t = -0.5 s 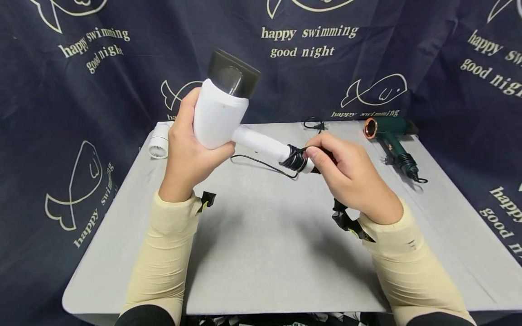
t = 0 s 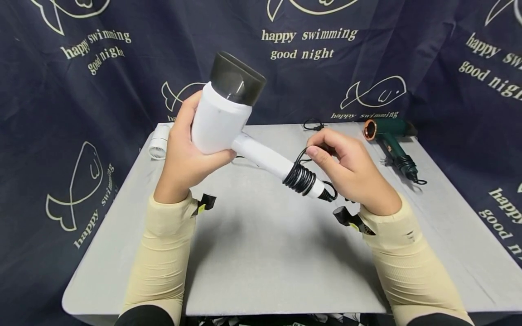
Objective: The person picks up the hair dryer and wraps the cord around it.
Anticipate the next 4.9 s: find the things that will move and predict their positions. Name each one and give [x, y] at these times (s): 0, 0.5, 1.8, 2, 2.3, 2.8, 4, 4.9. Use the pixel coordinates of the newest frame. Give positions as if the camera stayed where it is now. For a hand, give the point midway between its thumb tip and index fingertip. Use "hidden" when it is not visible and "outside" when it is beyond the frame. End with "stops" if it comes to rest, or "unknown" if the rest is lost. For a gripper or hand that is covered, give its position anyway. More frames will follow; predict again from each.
white hair dryer with dark nozzle: [232, 130] [228, 130] [203, 112] [201, 111] [206, 113] [228, 126] [230, 130] [219, 116]
left hand: [227, 120] [226, 120] [198, 101] [195, 101] [198, 104] [221, 115] [227, 121] [216, 109]
right hand: [314, 152] [308, 159] [275, 178] [273, 182] [278, 182] [300, 168] [309, 153] [283, 156]

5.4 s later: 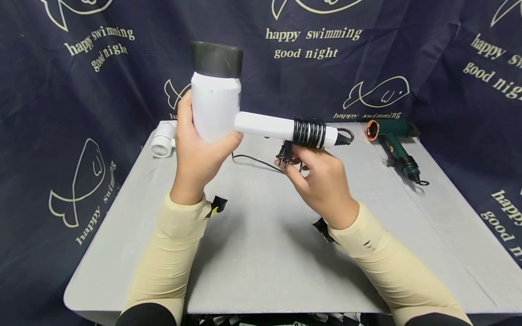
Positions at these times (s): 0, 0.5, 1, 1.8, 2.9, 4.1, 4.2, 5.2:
white hair dryer with dark nozzle: [230, 115] [242, 131] [253, 136] [340, 138] stops
left hand: [224, 109] [239, 126] [247, 128] [259, 166] [197, 181] [167, 142] [166, 141] [168, 144]
right hand: [287, 158] [282, 157] [280, 167] [343, 156] [346, 151] [348, 159] [349, 160] [332, 157]

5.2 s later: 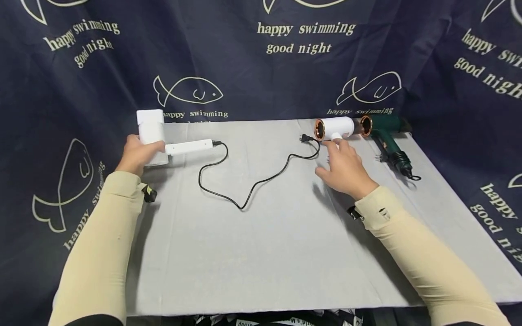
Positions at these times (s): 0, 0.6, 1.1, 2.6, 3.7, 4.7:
all-white hair dryer with black cord: [160, 143] [184, 118] [201, 114] [214, 140] [185, 117] [202, 125]
left hand: [158, 143] [182, 113] [205, 107] [216, 124] [187, 106] [199, 109]
right hand: [326, 154] [294, 139] [273, 143] [303, 142] [275, 161] [297, 150]

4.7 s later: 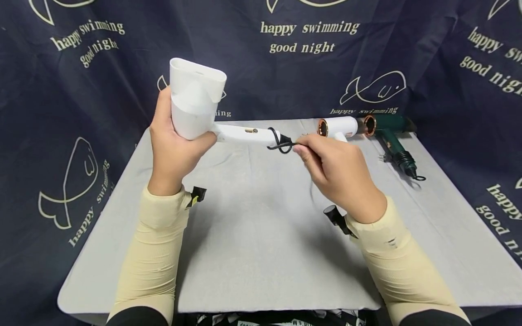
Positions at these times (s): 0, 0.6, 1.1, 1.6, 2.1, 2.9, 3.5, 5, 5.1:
all-white hair dryer with black cord: [206, 123] [209, 135] [197, 128] [189, 117] [184, 113] [214, 133] [213, 141] [186, 112] [187, 112]
left hand: [203, 107] [211, 122] [200, 115] [194, 104] [188, 101] [214, 119] [215, 129] [190, 99] [191, 99]
right hand: [300, 149] [302, 147] [294, 152] [277, 160] [280, 166] [297, 160] [299, 167] [280, 178] [281, 178]

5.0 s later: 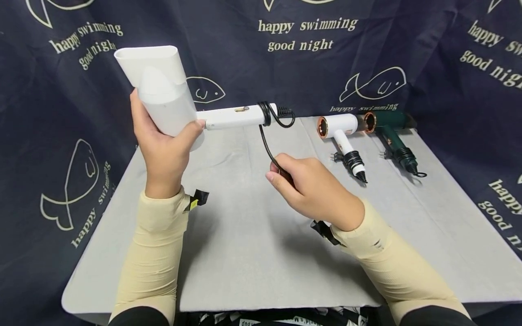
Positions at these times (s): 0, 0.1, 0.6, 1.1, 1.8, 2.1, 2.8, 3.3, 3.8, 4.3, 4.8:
all-white hair dryer with black cord: [183, 112] [184, 113] [213, 128] [219, 138] [209, 135] [204, 126] [183, 113] [185, 111] [213, 131] [221, 147] [215, 146]
left hand: [186, 99] [188, 99] [214, 113] [221, 125] [212, 122] [209, 116] [186, 101] [186, 99] [215, 117] [225, 137] [219, 133]
right hand: [279, 177] [279, 177] [294, 164] [302, 152] [292, 158] [288, 159] [270, 169] [278, 170] [295, 158] [305, 151] [299, 151]

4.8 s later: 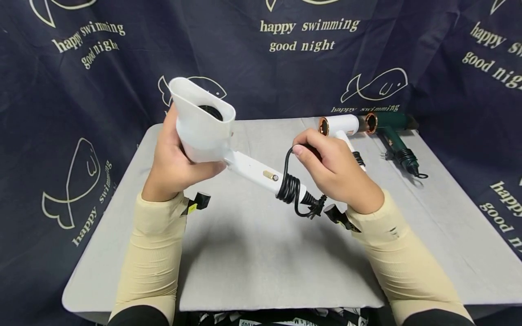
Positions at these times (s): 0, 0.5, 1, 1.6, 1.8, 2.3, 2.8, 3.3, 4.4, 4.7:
all-white hair dryer with black cord: [217, 146] [206, 130] [201, 119] [199, 117] [202, 117] [215, 130] [224, 138] [229, 145] [211, 141] [204, 131]
left hand: [221, 133] [210, 117] [206, 109] [202, 104] [205, 105] [217, 114] [227, 123] [233, 131] [214, 130] [206, 118]
right hand: [301, 151] [286, 160] [276, 164] [287, 185] [296, 184] [305, 164] [300, 169] [299, 169] [291, 157] [285, 166]

